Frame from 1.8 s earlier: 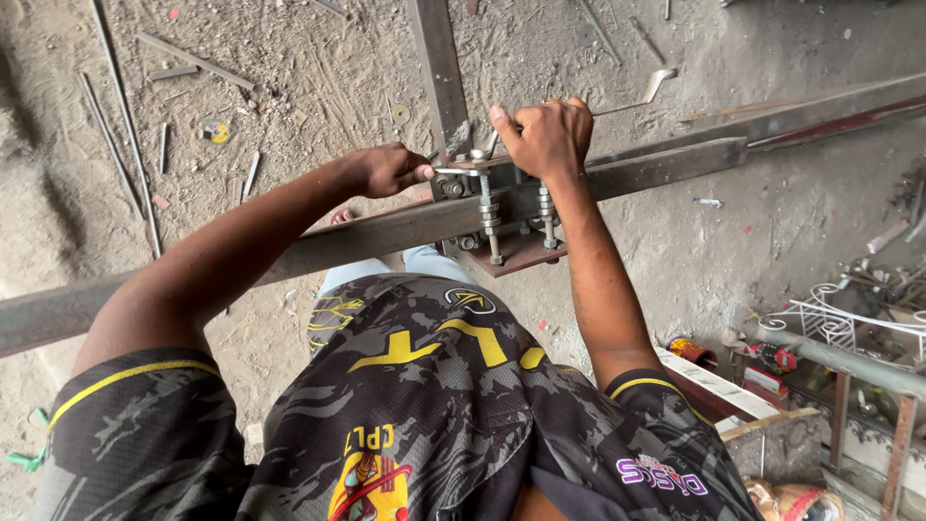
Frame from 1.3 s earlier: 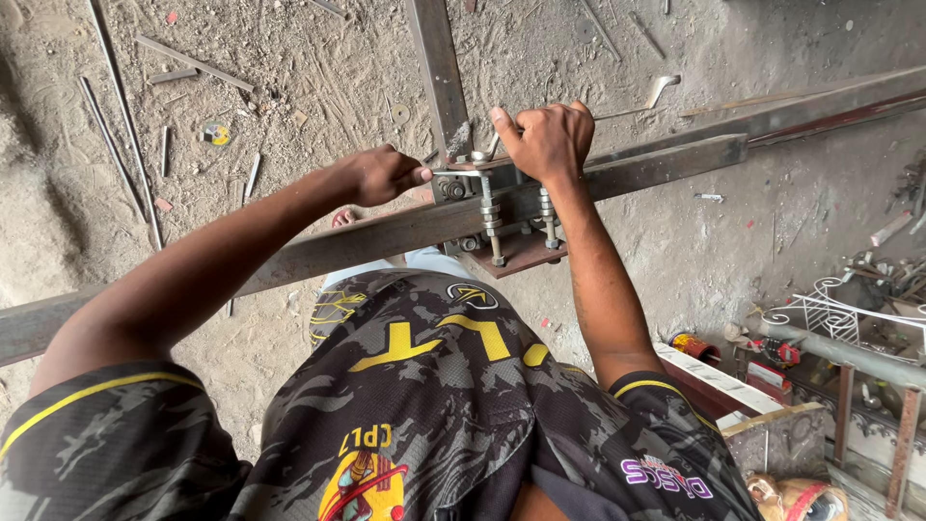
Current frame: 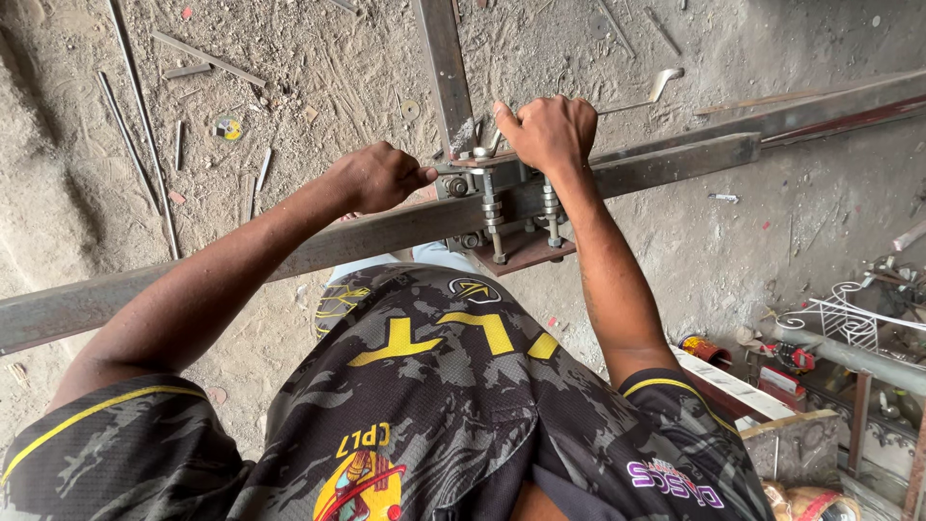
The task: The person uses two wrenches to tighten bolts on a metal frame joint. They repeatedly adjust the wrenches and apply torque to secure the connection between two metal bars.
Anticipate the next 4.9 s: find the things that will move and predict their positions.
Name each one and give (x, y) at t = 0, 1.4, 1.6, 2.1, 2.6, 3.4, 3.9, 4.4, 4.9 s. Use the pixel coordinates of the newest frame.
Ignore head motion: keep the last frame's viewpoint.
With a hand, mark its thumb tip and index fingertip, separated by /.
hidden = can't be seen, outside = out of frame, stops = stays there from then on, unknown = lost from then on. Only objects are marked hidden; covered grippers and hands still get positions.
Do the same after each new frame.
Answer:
long offset ring wrench: (582, 113) (583, 78) (572, 76) (582, 91) (569, 114) (581, 98) (570, 75) (564, 52) (640, 13)
silver open-end wrench: (438, 171) (442, 174) (443, 175) (439, 177) (429, 187) (425, 226) (428, 262) (477, 206) (461, 228)
left hand: (437, 171)/(394, 197) (440, 171)/(411, 199) (440, 172)/(410, 199) (439, 173)/(412, 200) (426, 183)/(391, 213) (424, 231)/(389, 265) (430, 278)/(413, 306) (514, 227)/(485, 245) (491, 223)/(483, 249)
right hand: (498, 106)/(532, 143) (506, 94)/(534, 124) (501, 95)/(529, 125) (515, 75)/(540, 116) (506, 81)/(538, 123) (507, 79)/(533, 92) (493, 70)/(523, 89) (534, 63)/(532, 56) outside/(615, 17)

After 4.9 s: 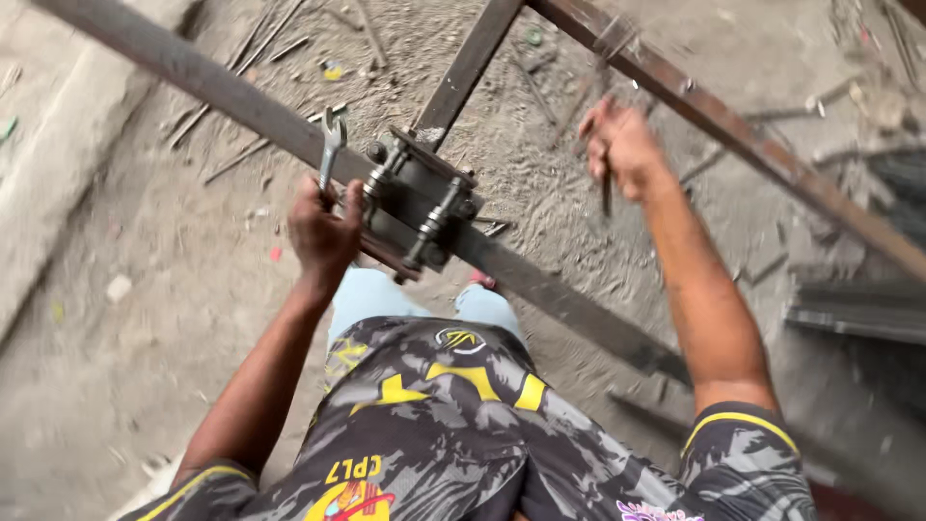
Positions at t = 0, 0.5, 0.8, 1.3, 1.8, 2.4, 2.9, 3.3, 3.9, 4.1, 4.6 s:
long offset ring wrench: (603, 137) (513, 155) (510, 160) (485, 163) (486, 141) (495, 140) (408, 113) (375, 127) (442, 104) (435, 109) (520, 131)
silver open-end wrench: (327, 162) (344, 163) (333, 164) (340, 164) (346, 156) (345, 161) (291, 164) (283, 180) (311, 149) (325, 145) (281, 127)
left hand: (358, 186)/(332, 201) (351, 170)/(339, 204) (341, 174)/(333, 207) (346, 174)/(337, 206) (356, 175)/(342, 200) (356, 176)/(344, 200) (327, 178)/(320, 208) (318, 183)/(316, 214) (364, 175)/(329, 195) (379, 179)/(338, 192) (274, 134)/(247, 147)
right hand: (592, 110)/(582, 124) (506, 156)/(484, 139) (497, 162)/(478, 154) (480, 165)/(453, 154) (482, 142)/(453, 136) (484, 144)/(477, 147) (378, 160)/(411, 128) (356, 179)/(385, 134) (402, 129)/(441, 122) (398, 116)/(436, 129) (485, 126)/(492, 124)

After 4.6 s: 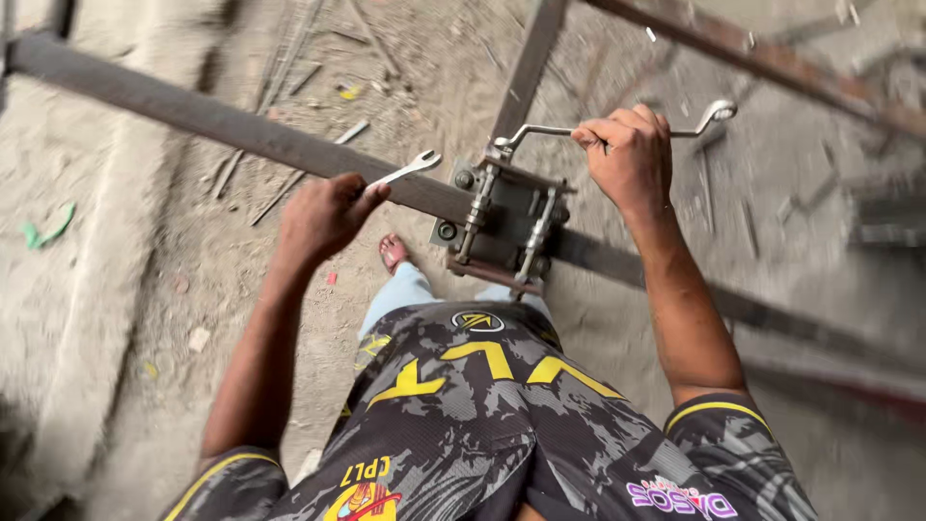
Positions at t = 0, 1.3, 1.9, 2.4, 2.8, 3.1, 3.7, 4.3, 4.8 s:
long offset ring wrench: (615, 133) (564, 157) (557, 154) (595, 155) (600, 150) (594, 156) stops
silver open-end wrench: (386, 179) (439, 144) (451, 148) (446, 148) (442, 149) (443, 144) (442, 144) (461, 158) (439, 150)
left hand: (385, 188)/(357, 204) (433, 142)/(382, 144) (434, 149)/(415, 155) (439, 148)/(407, 155) (434, 148)/(410, 151) (435, 146)/(415, 151) (437, 142)/(410, 150) (457, 157)/(439, 163) (430, 145)/(403, 149)
right hand: (577, 135)/(583, 131) (537, 138)/(549, 145) (537, 136)/(547, 147) (573, 139)/(583, 152) (569, 143)/(582, 152) (567, 136)/(579, 159) (580, 140)/(582, 158) stops

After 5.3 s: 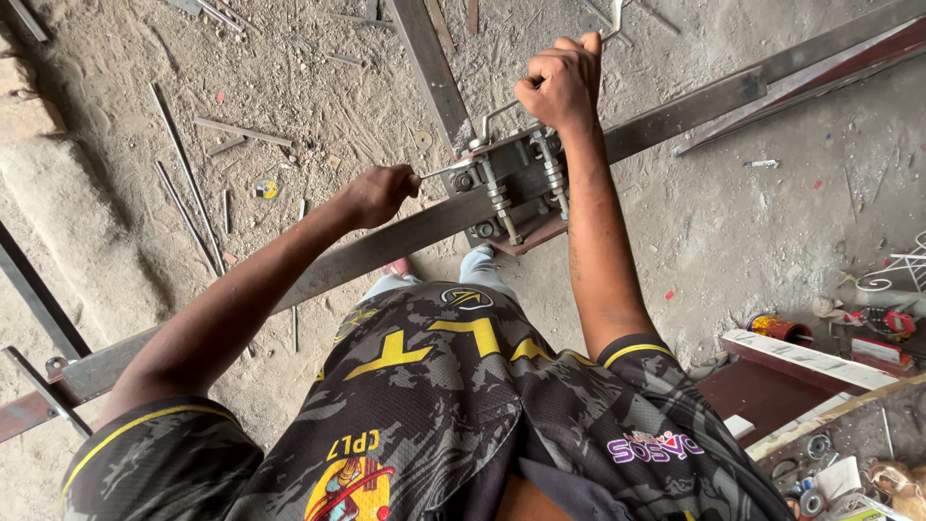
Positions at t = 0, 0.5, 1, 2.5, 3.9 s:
silver open-end wrench: (428, 175) (440, 173) (477, 156) hidden (474, 159)
left hand: (417, 175)/(408, 196) (430, 178)/(417, 200) (458, 190)/(449, 187) (495, 198)/(492, 168) (451, 173)/(438, 195)
right hand: (532, 76)/(542, 93) (531, 76)/(543, 94) (531, 77)/(542, 93) (531, 65)/(536, 84) (490, 66)/(526, 86)

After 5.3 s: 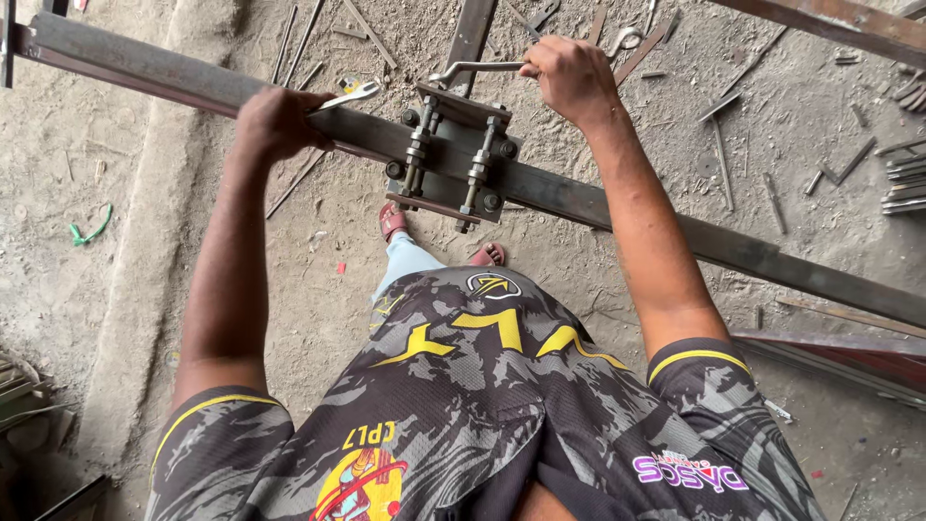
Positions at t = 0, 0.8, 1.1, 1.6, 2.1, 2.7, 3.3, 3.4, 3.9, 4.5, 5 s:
long offset ring wrench: (538, 65) (754, 203) (846, 263) (766, 231) (824, 267) (786, 239) (716, 202) (717, 211) (688, 241) (680, 238) (673, 234)
silver open-end wrench: (333, 101) (350, 116) (309, 96) (234, 73) (311, 102) (296, 96) (451, 158) (458, 160) (470, 152) stops
left hand: (327, 139)/(331, 103) (344, 154)/(340, 100) (307, 131)/(307, 90) (238, 112)/(228, 75) (300, 134)/(300, 100) (293, 134)/(285, 93) (459, 183)/(437, 191) (464, 183)/(442, 185) (454, 176)/(444, 177) stops
right hand: (528, 55)/(538, 69) (754, 200)/(758, 197) (849, 267)/(851, 263) (768, 234)/(749, 231) (834, 261)/(820, 263) (796, 234)/(779, 234) (717, 203)/(708, 213) (714, 211)/(707, 221) (686, 238)/(684, 239) (677, 235)/(676, 236) (671, 234)/(671, 234)

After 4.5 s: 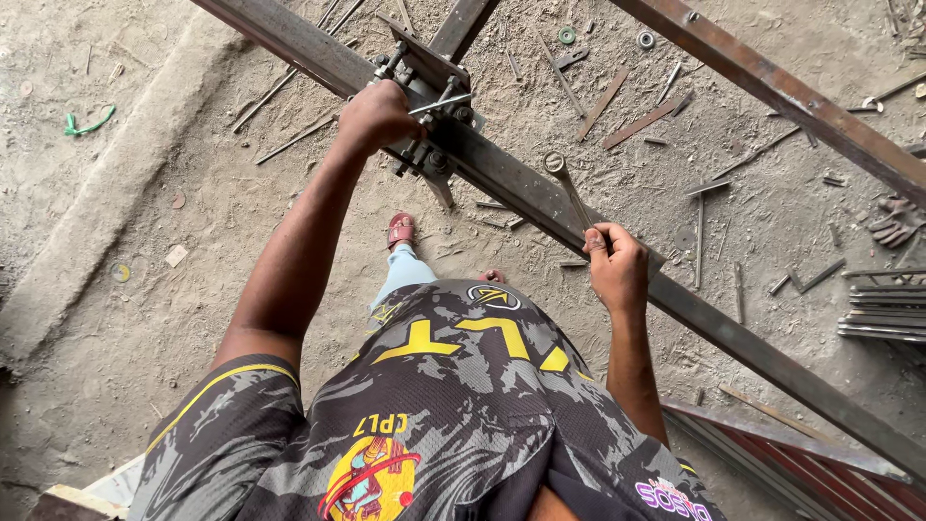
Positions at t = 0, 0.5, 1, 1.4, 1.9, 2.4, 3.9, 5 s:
long offset ring wrench: (592, 234) (586, 228) (583, 240) (566, 225) (377, 159) (282, 133) (367, 157) (384, 223)
silver open-end wrench: (428, 107) (429, 107) (436, 106) (425, 104) (361, 141) (458, 110) (447, 162) (458, 147)
left hand: (405, 129)/(400, 127) (402, 125)/(399, 127) (406, 123)/(401, 127) (419, 133)/(411, 155) (367, 149)/(401, 147) (356, 143)/(324, 112) (420, 156)/(392, 151) (387, 210)/(391, 192)
right hand: (589, 229)/(590, 234) (583, 227)/(586, 230) (581, 237)/(585, 239) (570, 229)/(567, 218) (395, 205)/(394, 176) (477, 117)/(475, 109) (469, 191)/(463, 160) (477, 158)/(469, 140)

